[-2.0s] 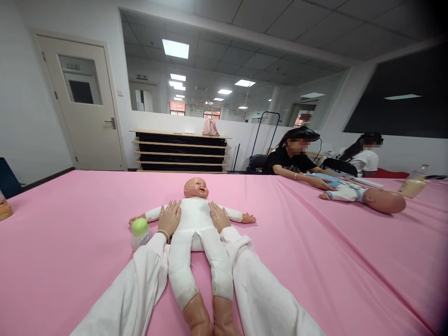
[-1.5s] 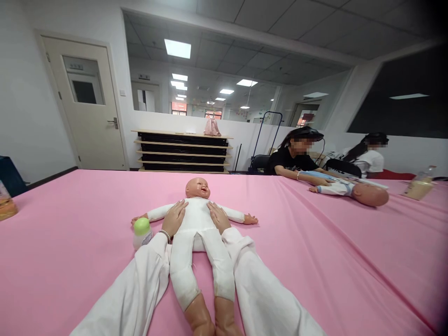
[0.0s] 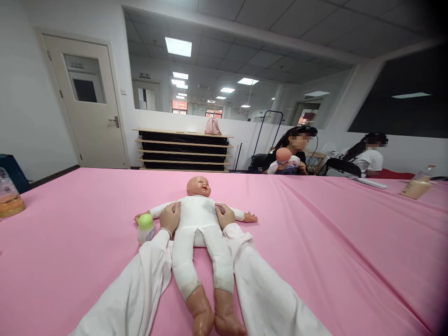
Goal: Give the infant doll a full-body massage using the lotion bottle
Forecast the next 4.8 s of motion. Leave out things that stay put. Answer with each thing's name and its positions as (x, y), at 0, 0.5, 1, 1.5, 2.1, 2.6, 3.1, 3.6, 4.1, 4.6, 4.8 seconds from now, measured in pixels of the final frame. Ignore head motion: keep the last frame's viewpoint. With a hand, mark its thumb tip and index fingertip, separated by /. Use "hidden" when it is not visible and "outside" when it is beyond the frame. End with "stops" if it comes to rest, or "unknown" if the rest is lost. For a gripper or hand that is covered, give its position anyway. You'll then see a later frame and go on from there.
left hand: (179, 204)/(182, 203) (194, 224)/(198, 215) (175, 334)/(192, 316) (197, 269)/(202, 252) outside (194, 262)/(200, 243) (187, 286)/(196, 288) (180, 259)/(181, 236) (183, 268)/(192, 250) unknown
right hand: (210, 209)/(211, 206) (200, 208)/(194, 203) (223, 324)/(206, 307) (210, 271)/(201, 254) outside (214, 256)/(205, 239) (226, 278)/(211, 273) (215, 253)/(206, 236) (217, 266)/(201, 252) (213, 289)/(198, 277) (212, 264)/(209, 236)

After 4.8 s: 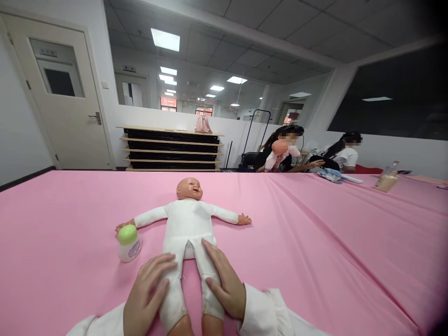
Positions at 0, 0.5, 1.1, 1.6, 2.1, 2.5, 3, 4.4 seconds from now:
right hand: (206, 279)/(202, 246) (203, 323)/(184, 310) (201, 311)/(185, 301) (202, 279)/(194, 257) (205, 301)/(193, 290) (201, 306)/(188, 295) (209, 274)/(201, 252) (204, 302)/(192, 274)

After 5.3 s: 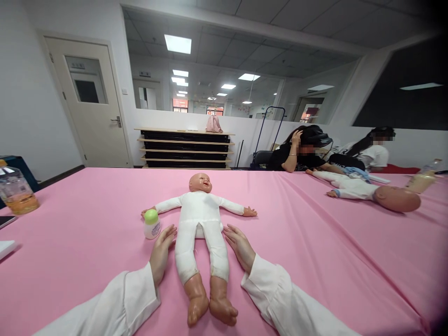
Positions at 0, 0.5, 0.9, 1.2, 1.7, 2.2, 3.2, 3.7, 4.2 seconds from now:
infant doll with white cloth body: (199, 217) (199, 217) (199, 217) (199, 217) (199, 217) (199, 217) (201, 213) (199, 212) (205, 206)
right hand: (227, 231)/(227, 225) (225, 198)/(221, 198) (237, 199)/(239, 197) (238, 199)/(241, 198) (239, 200)/(243, 199) (237, 200)/(240, 198) (236, 199)/(240, 198) (230, 196)/(239, 191) (218, 185)/(218, 178)

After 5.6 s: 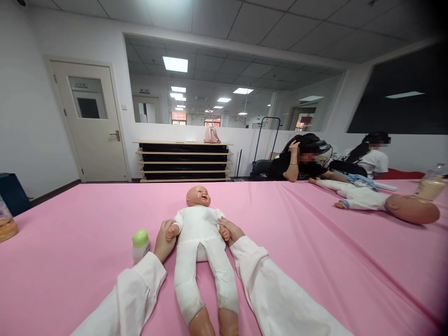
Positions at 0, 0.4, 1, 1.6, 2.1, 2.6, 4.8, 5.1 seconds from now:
infant doll with white cloth body: (200, 234) (200, 235) (199, 239) (200, 239) (200, 238) (201, 242) (200, 246) (202, 247)
left hand: (173, 231)/(177, 226) (176, 224)/(169, 212) (181, 209)/(180, 205) (181, 209)/(181, 209) (180, 220)/(175, 212) (165, 255)/(169, 232) (173, 260)/(166, 243) (172, 251)/(162, 233)
right hand: (217, 219)/(217, 226) (218, 220)/(221, 210) (220, 206)/(218, 205) (217, 206)/(217, 202) (224, 216)/(240, 206) (227, 247)/(225, 238) (231, 255)/(229, 241) (233, 242)/(237, 227)

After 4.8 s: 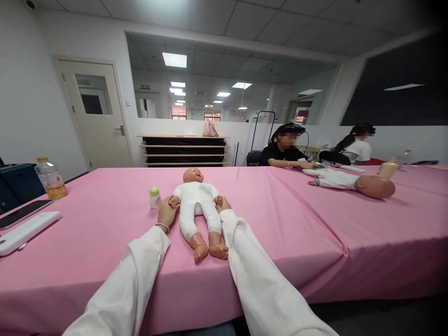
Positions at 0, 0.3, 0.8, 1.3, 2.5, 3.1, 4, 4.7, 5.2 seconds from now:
left hand: (179, 205)/(174, 196) (178, 200)/(171, 191) (179, 184)/(179, 183) (180, 185)/(180, 184) (178, 199)/(173, 191) (179, 187)/(179, 184) (178, 189)/(169, 180) (175, 209)/(174, 197) (179, 182)/(178, 184)
right hand: (217, 206)/(217, 198) (219, 197)/(223, 189) (215, 178)/(216, 175) (214, 181)/(214, 178) (216, 197)/(216, 190) (215, 183)/(214, 181) (217, 188)/(229, 178) (214, 202)/(216, 199) (213, 180)/(216, 182)

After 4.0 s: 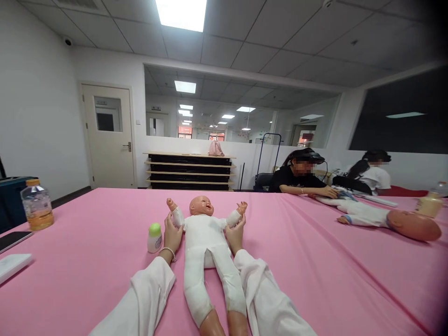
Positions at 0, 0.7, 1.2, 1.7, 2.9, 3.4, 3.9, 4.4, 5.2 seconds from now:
left hand: (181, 224)/(171, 211) (176, 256)/(176, 237) (183, 216)/(182, 218) (185, 218)/(184, 214) (173, 253)/(174, 235) (180, 222)/(171, 219) (184, 215)/(182, 216) (184, 215)/(183, 217) (181, 226)/(174, 214)
right hand: (229, 225)/(243, 212) (226, 247)/(228, 241) (224, 215)/(227, 217) (222, 216)/(220, 209) (229, 242)/(227, 234) (228, 219)/(230, 215) (221, 212)/(220, 212) (219, 213)/(220, 211) (224, 219)/(230, 210)

